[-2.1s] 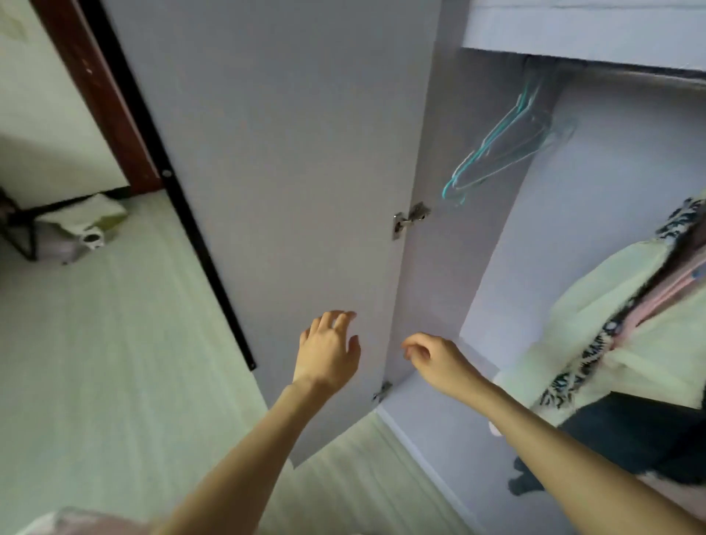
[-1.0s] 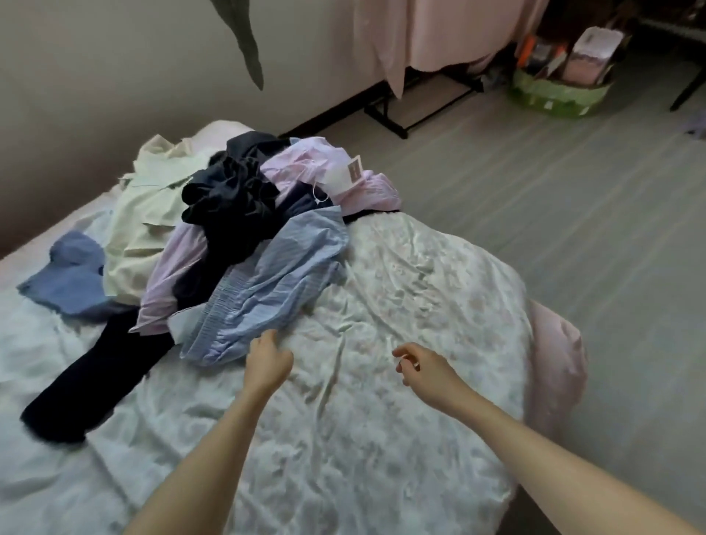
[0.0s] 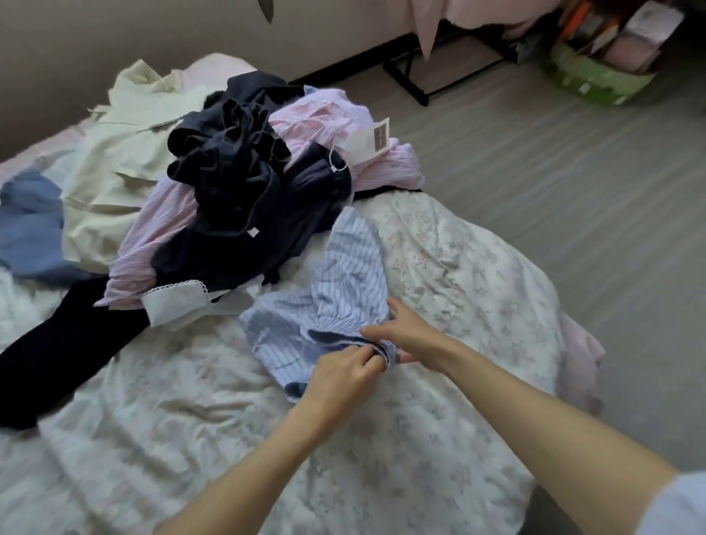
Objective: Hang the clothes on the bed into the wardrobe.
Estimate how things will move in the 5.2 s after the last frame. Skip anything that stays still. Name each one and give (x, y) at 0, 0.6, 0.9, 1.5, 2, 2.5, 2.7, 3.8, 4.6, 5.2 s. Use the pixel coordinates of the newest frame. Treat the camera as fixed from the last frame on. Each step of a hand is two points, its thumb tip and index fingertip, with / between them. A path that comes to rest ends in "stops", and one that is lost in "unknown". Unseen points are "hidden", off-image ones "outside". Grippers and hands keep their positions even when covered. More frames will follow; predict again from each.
blue striped shorts: (325, 309) (632, 397) outside hidden hidden hidden hidden hidden hidden hidden
left hand: (366, 368)/(377, 361) outside outside unknown
right hand: (359, 328)/(374, 307) outside outside unknown

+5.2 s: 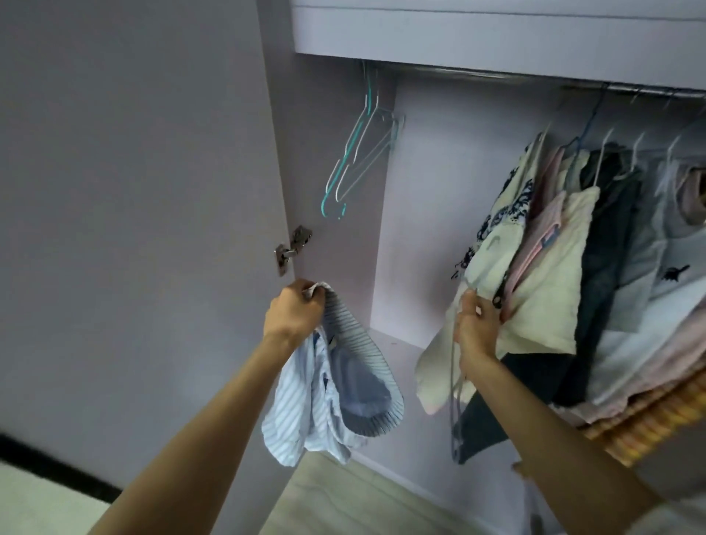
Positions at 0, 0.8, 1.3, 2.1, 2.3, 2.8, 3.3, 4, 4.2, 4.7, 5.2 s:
blue striped shorts: (325, 386) (334, 388) (336, 404) (360, 379) (357, 386) (367, 380) (435, 361) (453, 250) (471, 241) (457, 251) (452, 392)
light blue hanger: (458, 359) (384, 261) (399, 305) (395, 298) (390, 297) (378, 279) (453, 242) (511, 140) (519, 124) (504, 145) (532, 136)
left hand: (318, 288)/(318, 287) (315, 299)/(327, 298) (228, 331)/(244, 303) (302, 319)/(289, 308) (320, 318)/(295, 324) (306, 292)/(290, 303) (348, 260)/(325, 235) (412, 132)/(429, 52) (432, 121)/(452, 32) (420, 137)/(439, 63) (351, 269)/(345, 223)
right hand: (467, 290)/(459, 300) (419, 280)/(420, 293) (402, 280)/(403, 297) (384, 277)/(382, 285) (379, 276)/(378, 286) (443, 307)/(449, 317) (510, 297)/(522, 312) (493, 194)/(496, 191) (504, 173)/(515, 162) (474, 217)/(483, 201) (428, 287)/(417, 275)

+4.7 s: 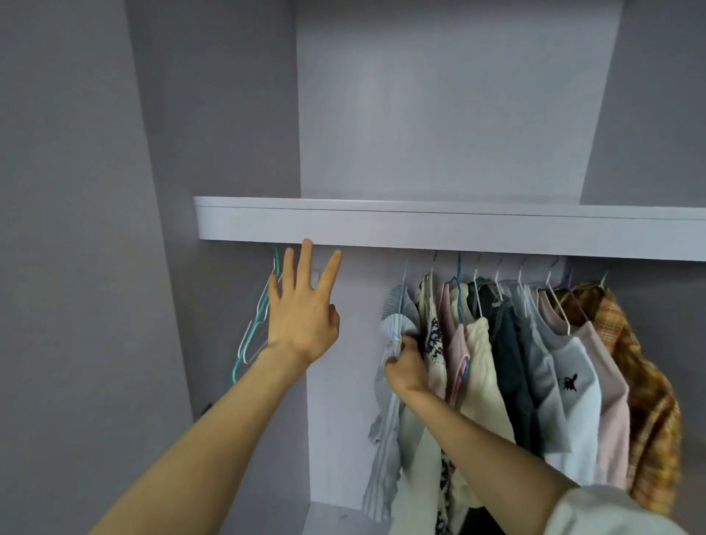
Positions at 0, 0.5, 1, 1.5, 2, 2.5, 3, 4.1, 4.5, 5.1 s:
blue striped shorts: (387, 408) (396, 341) stops
light blue hanger: (402, 296) (420, 287) stops
black collared shirt: hidden hidden hidden hidden hidden hidden hidden hidden outside (206, 467)
white wire hanger: (263, 325) (263, 325) (263, 325) (263, 325) (263, 325) (263, 325) (263, 325) (263, 325) (263, 325) (276, 301)
left hand: (328, 299)/(333, 242) (272, 465)/(261, 403) unknown
right hand: (394, 360)/(398, 341) (366, 457)/(352, 444) unknown

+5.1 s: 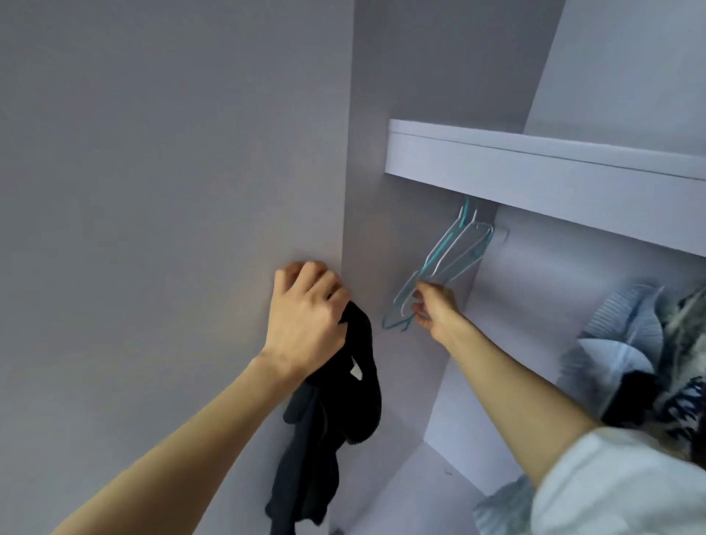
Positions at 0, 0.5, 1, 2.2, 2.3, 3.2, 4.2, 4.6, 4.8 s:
black collared shirt: (329, 408) (361, 418) outside outside outside outside outside outside outside
white wire hanger: (447, 259) (460, 265) (474, 413) (415, 408) (403, 410) (349, 469) (399, 458) (385, 480) (384, 491)
left hand: (332, 312)/(333, 306) (334, 329)/(337, 322) (331, 489)/(346, 456) outside outside outside/(110, 485) (97, 532)/(109, 485) outside/(265, 470) (270, 518)/(276, 534)
right hand: (414, 284)/(411, 288) (434, 282)/(427, 281) (441, 529)/outside (510, 482)/(466, 503) (493, 470)/(452, 497) (395, 473)/(387, 483) (419, 455)/(402, 459) (404, 473)/(393, 482) (396, 486)/(391, 478)

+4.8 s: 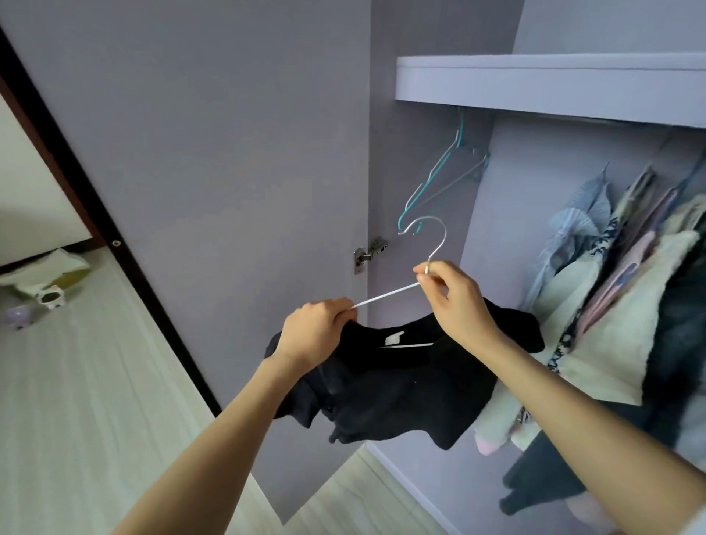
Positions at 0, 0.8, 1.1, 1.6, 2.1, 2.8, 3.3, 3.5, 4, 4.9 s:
black collared shirt: (397, 381) (352, 347) (361, 341) (447, 372) (459, 329) (484, 291) (511, 256) (511, 282) (521, 236) (521, 236)
white wire hanger: (410, 309) (371, 268) (385, 276) (447, 263) (470, 258) (519, 190) (558, 159) (549, 160) (556, 157) (556, 157)
left hand: (346, 305)/(350, 316) (297, 286)/(308, 290) (311, 276)/(319, 282) (388, 264)/(374, 244) (405, 227)/(408, 212) (467, 163)/(491, 109) (496, 162)/(515, 98) (495, 160)/(516, 96) (391, 239)/(395, 218) unknown
right hand: (417, 276)/(414, 277) (460, 286)/(464, 302) (478, 287)/(469, 275) (553, 314)/(554, 320) (600, 317)/(571, 305) (527, 248)/(521, 260) (545, 219)/(552, 215) (535, 221)/(547, 218) (449, 258)/(445, 255) outside

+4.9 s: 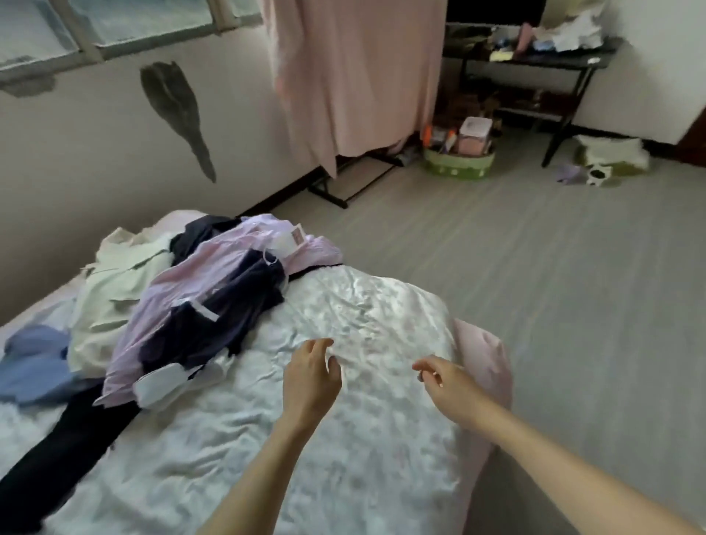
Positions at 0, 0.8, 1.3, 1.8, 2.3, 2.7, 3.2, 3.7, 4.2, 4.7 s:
navy top with white collar: (210, 320) (207, 308) (203, 279) (449, 327) outside outside hidden hidden hidden hidden
left hand: (329, 355)/(330, 337) (178, 334)/(172, 330) (225, 277)/(231, 277) (421, 283)/(420, 290) outside outside outside unknown
right hand: (426, 370)/(410, 366) (274, 305)/(269, 298) (242, 302)/(245, 307) (459, 270)/(460, 270) outside outside unknown

